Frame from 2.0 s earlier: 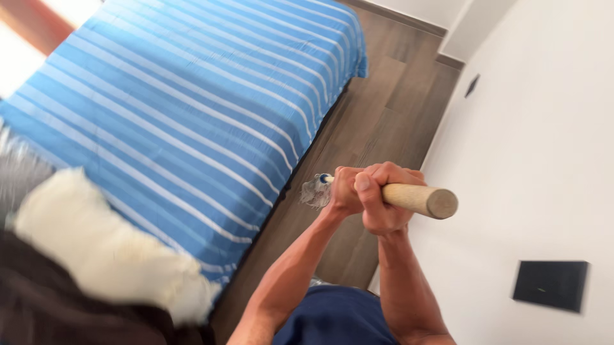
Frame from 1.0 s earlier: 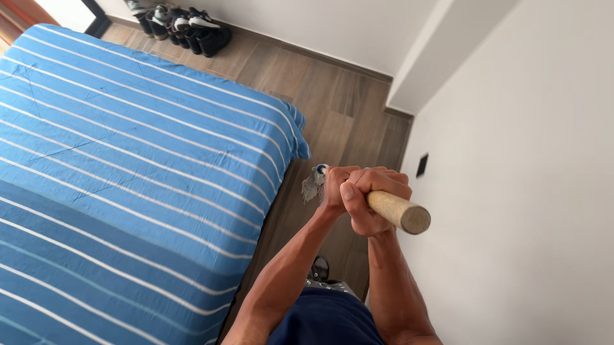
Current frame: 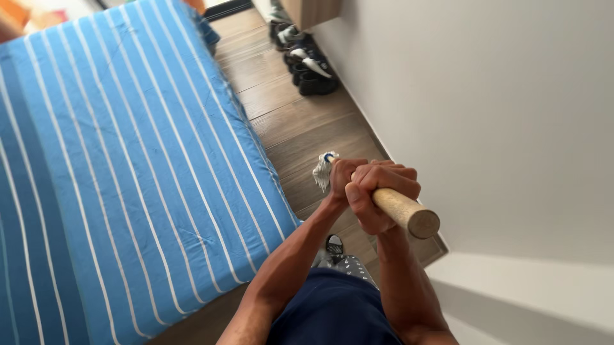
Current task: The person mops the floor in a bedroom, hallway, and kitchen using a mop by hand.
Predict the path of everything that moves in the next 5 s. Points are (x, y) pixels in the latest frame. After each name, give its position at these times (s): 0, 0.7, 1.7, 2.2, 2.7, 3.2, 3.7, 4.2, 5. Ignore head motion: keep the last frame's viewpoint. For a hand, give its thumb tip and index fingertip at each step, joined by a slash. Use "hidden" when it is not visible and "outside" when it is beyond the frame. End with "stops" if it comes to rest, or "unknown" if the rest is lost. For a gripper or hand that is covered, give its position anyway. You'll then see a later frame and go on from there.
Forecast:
string mop with wooden handle: (384, 198) (281, 16) outside outside outside outside outside outside outside
left hand: (370, 173)/(356, 178) (301, 16)/(291, 40) outside outside outside outside outside outside outside
right hand: (350, 183)/(364, 196) outside outside outside outside outside outside outside outside

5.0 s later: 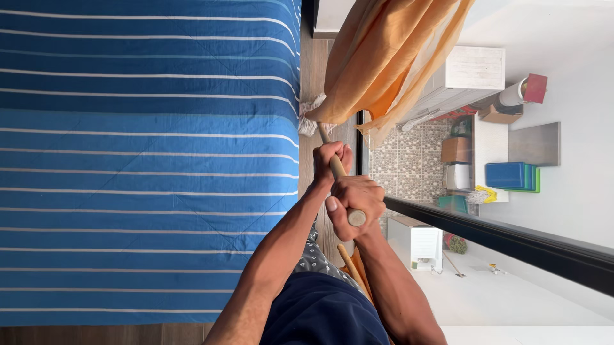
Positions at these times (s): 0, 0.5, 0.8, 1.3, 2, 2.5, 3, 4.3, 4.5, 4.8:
string mop with wooden handle: (336, 165) (345, 113) (373, 158) (399, 188) (376, 241) (344, 311) (298, 305) outside outside outside
left hand: (349, 145)/(335, 158) (356, 135)/(350, 121) (388, 168)/(370, 164) (407, 192)/(392, 193) (389, 237)/(370, 232) (358, 283)/(343, 284) (315, 279)/(301, 277) outside outside outside
right hand: (330, 192)/(346, 209) (337, 152)/(344, 160) (391, 173)/(395, 193) (445, 192)/(439, 217) (402, 301)/(409, 322) outside outside outside outside outside

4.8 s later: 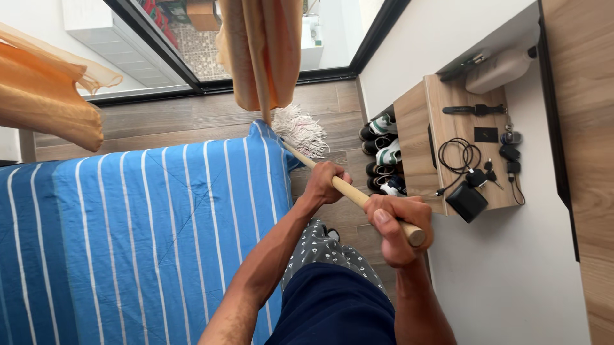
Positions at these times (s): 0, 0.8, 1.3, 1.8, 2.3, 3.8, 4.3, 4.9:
string mop with wooden handle: (339, 183) (381, 290) outside outside outside outside outside outside
left hand: (349, 175)/(338, 183) (390, 261)/(377, 269) (397, 311)/(387, 317) outside outside outside outside outside
right hand: (382, 212)/(390, 230) outside outside outside outside outside outside outside

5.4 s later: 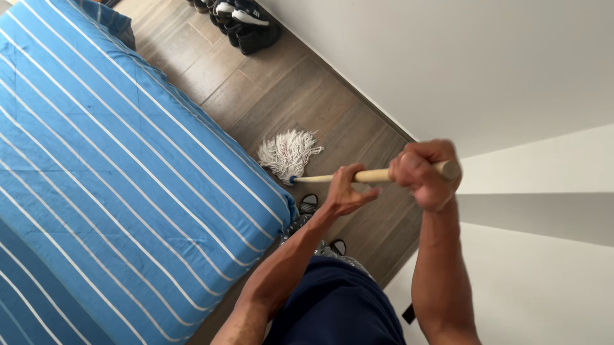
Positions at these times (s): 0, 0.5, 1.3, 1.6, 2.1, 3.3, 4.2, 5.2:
string mop with wooden handle: (360, 176) (374, 182) (418, 236) (378, 271) (390, 312) outside outside outside
left hand: (376, 191)/(364, 186) (386, 180)/(374, 180) (405, 260)/(392, 248) (369, 270)/(363, 261) (388, 294)/(381, 288) outside outside outside
right hand: (412, 158)/(424, 182) (376, 204)/(392, 222) (417, 265)/(403, 285) (400, 315)/(383, 322) outside outside outside outside

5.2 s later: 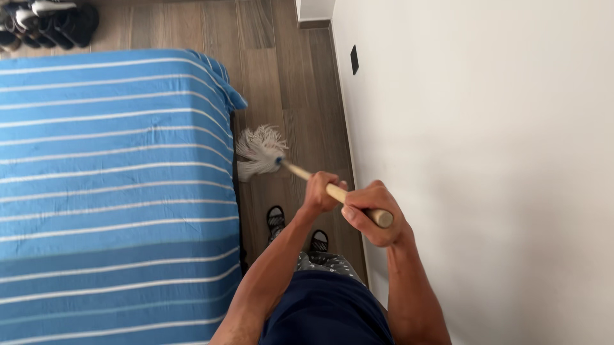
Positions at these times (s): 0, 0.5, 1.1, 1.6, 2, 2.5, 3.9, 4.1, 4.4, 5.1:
string mop with wooden handle: (332, 190) (346, 215) (293, 288) (380, 332) outside outside outside outside outside outside
left hand: (343, 178)/(331, 188) (370, 227)/(359, 225) (308, 266)/(291, 272) (392, 297)/(372, 305) (398, 337)/(388, 326) outside outside outside outside outside
right hand: (349, 211)/(366, 224) (351, 249)/(367, 267) (310, 340)/outside outside outside outside outside outside outside outside

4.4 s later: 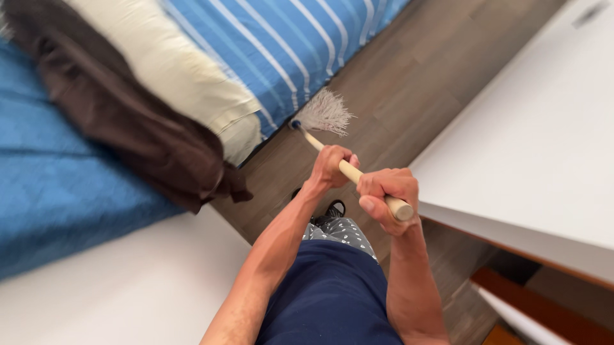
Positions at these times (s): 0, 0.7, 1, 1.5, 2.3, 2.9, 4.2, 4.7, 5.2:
string mop with wooden handle: (345, 168) (316, 219) (394, 182) (394, 207) (406, 332) (438, 298) outside outside outside
left hand: (356, 156)/(348, 165) (315, 196)/(314, 211) (393, 162)/(386, 173) (415, 205)/(401, 204) (392, 280)/(386, 293) (426, 269)/(432, 270) outside (469, 292)/(461, 307) (497, 320)/(483, 318)
right hand: (362, 199)/(384, 203) (354, 230)/(369, 224) (453, 206)/(460, 208) (421, 264)/(445, 271) outside outside outside outside outside

